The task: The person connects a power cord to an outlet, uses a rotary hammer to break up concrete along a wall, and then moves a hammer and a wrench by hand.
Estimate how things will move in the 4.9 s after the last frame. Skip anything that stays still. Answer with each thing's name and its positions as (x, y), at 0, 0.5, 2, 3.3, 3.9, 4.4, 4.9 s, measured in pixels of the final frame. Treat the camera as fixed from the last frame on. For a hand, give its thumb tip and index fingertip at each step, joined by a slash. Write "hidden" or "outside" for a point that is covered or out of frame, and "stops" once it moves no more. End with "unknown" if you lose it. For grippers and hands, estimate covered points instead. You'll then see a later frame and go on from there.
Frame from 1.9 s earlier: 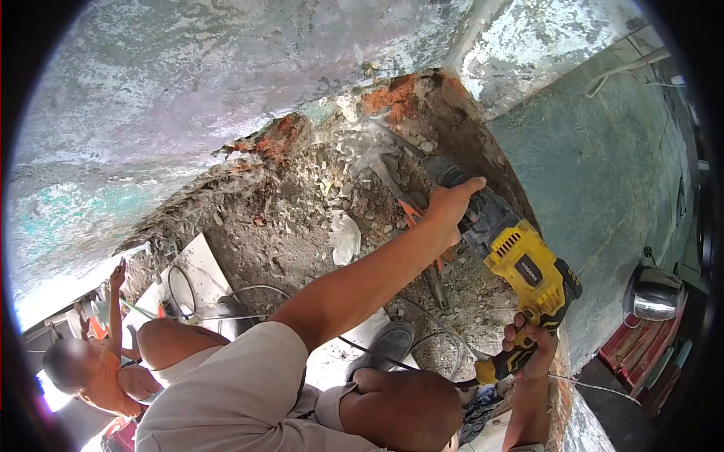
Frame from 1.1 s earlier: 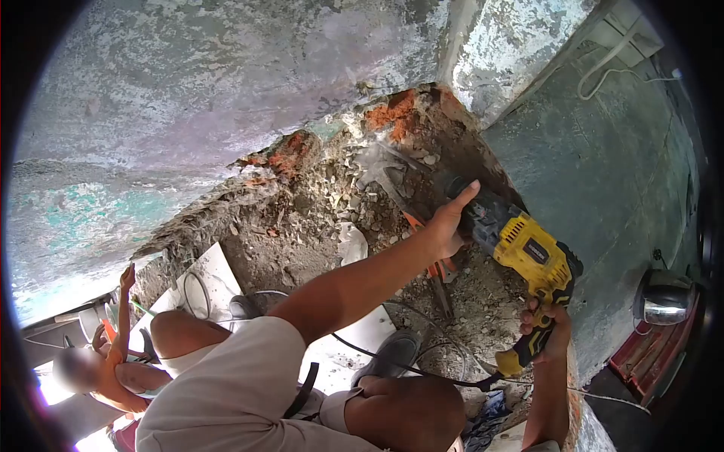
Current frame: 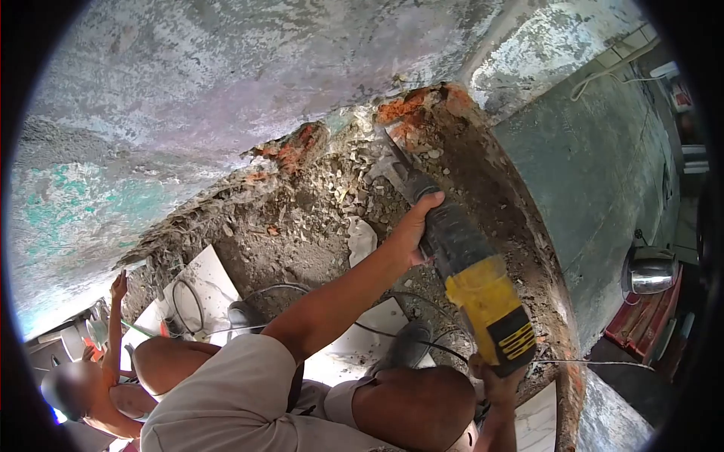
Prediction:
yellow and black rotary hammer: (472, 269) (513, 202) (484, 117) (468, 117) (429, 203) (369, 309) (307, 283)
left hand: (441, 192)/(454, 207) (450, 129)/(473, 151) (408, 81)/(439, 85) (401, 81)/(430, 85) (366, 150)/(407, 156) (374, 227)/(394, 242) (332, 218)/(343, 230)
right hand: (479, 363)/(498, 340) (563, 316)/(576, 276) (595, 220)/(593, 174) (588, 207)/(583, 168) (505, 353)/(555, 275) (388, 414)/(376, 385) (302, 358)/(286, 334)

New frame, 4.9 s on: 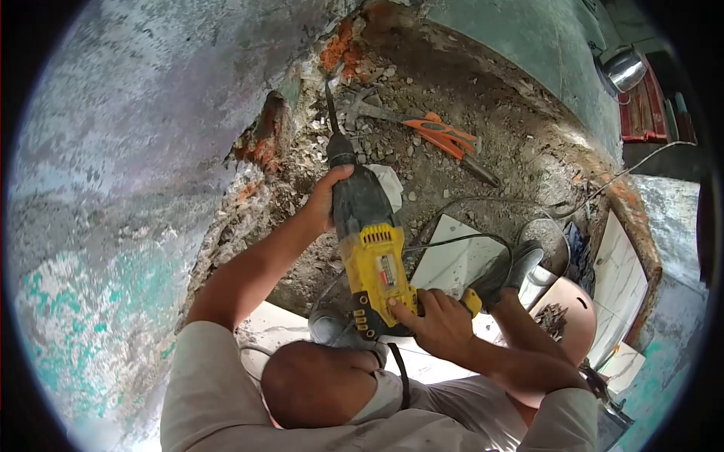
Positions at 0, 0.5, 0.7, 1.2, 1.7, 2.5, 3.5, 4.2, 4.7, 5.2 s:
yellow and black rotary hammer: (370, 240) (358, 227) (351, 227) (385, 273) (360, 238) (359, 236) (352, 227) (337, 207) (369, 250) (360, 241)
left hand: (350, 164)/(364, 173) (340, 158)/(358, 167) (336, 157)/(353, 168) (373, 205)/(376, 208) (354, 172)/(359, 179) (357, 165)/(360, 173) (352, 153)/(357, 166) (339, 129)/(346, 144) (358, 171)/(366, 180) (345, 166)/(358, 175)
right hand: (415, 318)/(386, 303) (396, 313)/(372, 287) (388, 313)/(361, 285) (416, 344)/(403, 326) (385, 328)/(379, 293) (380, 328)/(381, 286) (374, 331)/(375, 279) (363, 316)/(354, 248) (399, 337)/(382, 306) (395, 320)/(371, 297)

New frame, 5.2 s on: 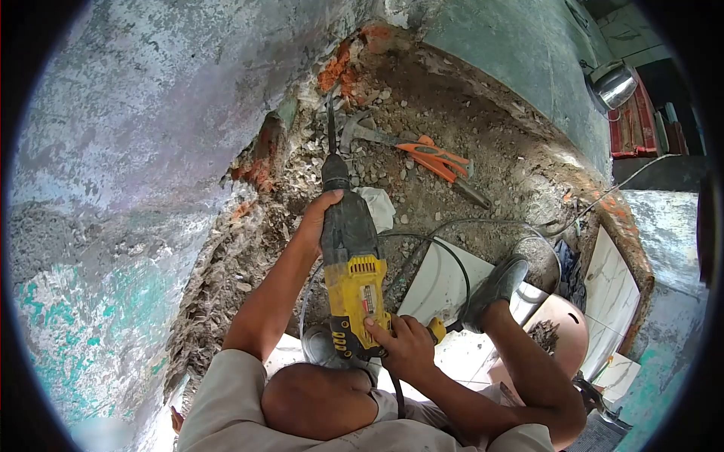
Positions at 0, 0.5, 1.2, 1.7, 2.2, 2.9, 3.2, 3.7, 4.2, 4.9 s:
yellow and black rotary hammer: (354, 264) (363, 252) (371, 191) (405, 88) (410, 133) (410, 174) (408, 161) (411, 135) (469, 177) (480, 142)
left hand: (340, 190)/(352, 199) (344, 179)/(355, 187) (339, 112)/(361, 122) (336, 58)/(371, 64) (360, 92)/(387, 99) (373, 118)/(393, 126) (371, 109)/(392, 119) (376, 90)/(395, 103) (427, 114)/(432, 130) (445, 96)/(434, 108)
right hand: (388, 342)/(365, 320) (398, 339)/(373, 312) (459, 334)/(445, 221) (561, 220)/(527, 97) (521, 258)/(508, 143) (477, 284)/(483, 200) (484, 275)/(485, 178) (494, 242)/(489, 145) (526, 279)/(541, 208) (535, 210)/(533, 162)

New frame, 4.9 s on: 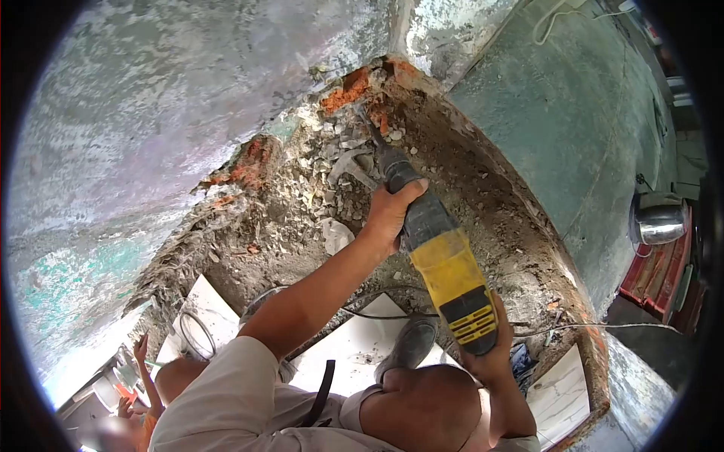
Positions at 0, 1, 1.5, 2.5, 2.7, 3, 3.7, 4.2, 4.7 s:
yellow and black rotary hammer: (439, 246) (436, 90) (439, 286) (391, 270) (387, 263) (372, 246) (431, 313) (379, 281) (326, 203)
left hand: (423, 181)/(416, 184) (368, 65)/(408, 64) (412, 201)/(425, 210) (382, 199)/(393, 204) (378, 189)/(393, 197) (364, 169)/(381, 180) (351, 193)/(391, 200) (299, 148)/(345, 156) (275, 129)/(319, 126)
right hand: (459, 339)/(490, 291) (553, 166)/(533, 107) (466, 367)/(490, 323) (419, 355)/(419, 317) (418, 353)/(416, 311) (405, 356)/(414, 300) (458, 440)/(507, 400) outside/(519, 408) (400, 400)/(474, 298)

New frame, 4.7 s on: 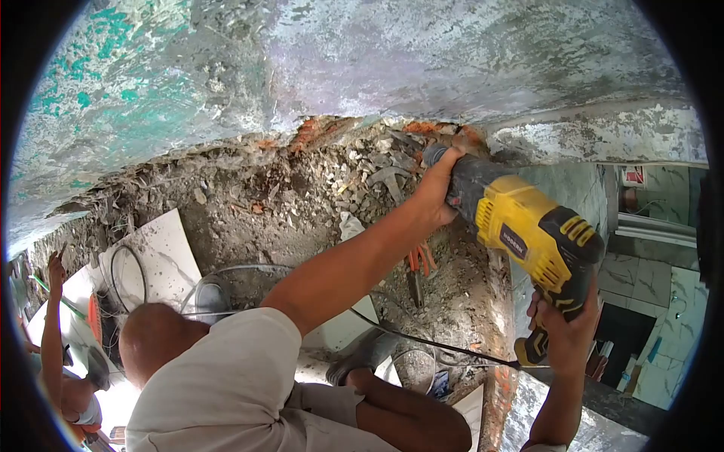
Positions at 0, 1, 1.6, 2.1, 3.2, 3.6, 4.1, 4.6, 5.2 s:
yellow and black rotary hammer: (507, 211) (431, 272) (444, 262) (541, 191) (490, 269) (482, 262) (507, 283) (504, 258) (487, 253)
left hand: (468, 145)/(483, 161) (443, 221)/(446, 232) (450, 206)/(452, 215) (505, 150)/(519, 162) (479, 209)/(487, 219) (481, 210)/(475, 220) (504, 222)/(492, 230) (496, 201)/(494, 212) (477, 193)/(477, 208)
right hand: (546, 307)/(574, 261) (423, 352)/(430, 324) (437, 350)/(447, 314) (573, 270)/(589, 227) (497, 353)/(527, 316) (473, 340)/(503, 313) (495, 356)/(513, 336) (501, 322)/(505, 308) (487, 334)/(515, 305)

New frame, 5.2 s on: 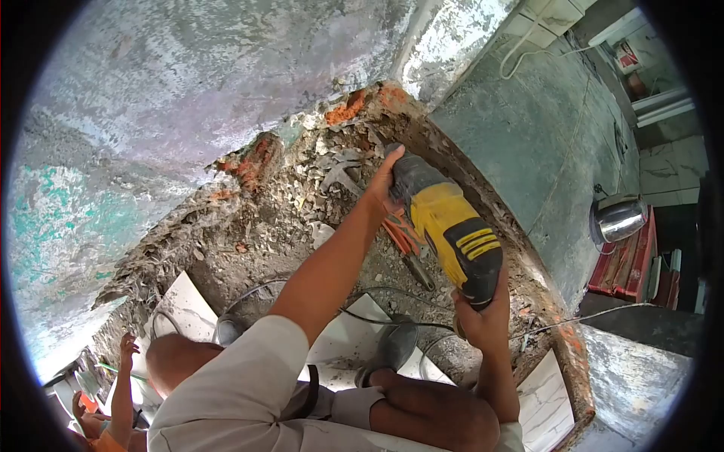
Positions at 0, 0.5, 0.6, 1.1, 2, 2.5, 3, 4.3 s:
yellow and black rotary hammer: (437, 206) (455, 237) (441, 206) (448, 218) (414, 174) (406, 147) (394, 242) (413, 126)
left hand: (402, 147)/(421, 162) (408, 161)/(433, 177) (399, 145)/(424, 160) (402, 150)/(422, 166) (374, 129)/(399, 139) (355, 116)/(389, 120) (376, 182)/(396, 190) (376, 94)/(393, 109)
right hand: (465, 305)/(496, 256) (477, 350)/(518, 290) (470, 308)/(501, 250) (479, 320)/(504, 267) (461, 273)/(484, 198) (459, 232)/(475, 147) (413, 335)/(441, 287) (478, 200)/(499, 134)

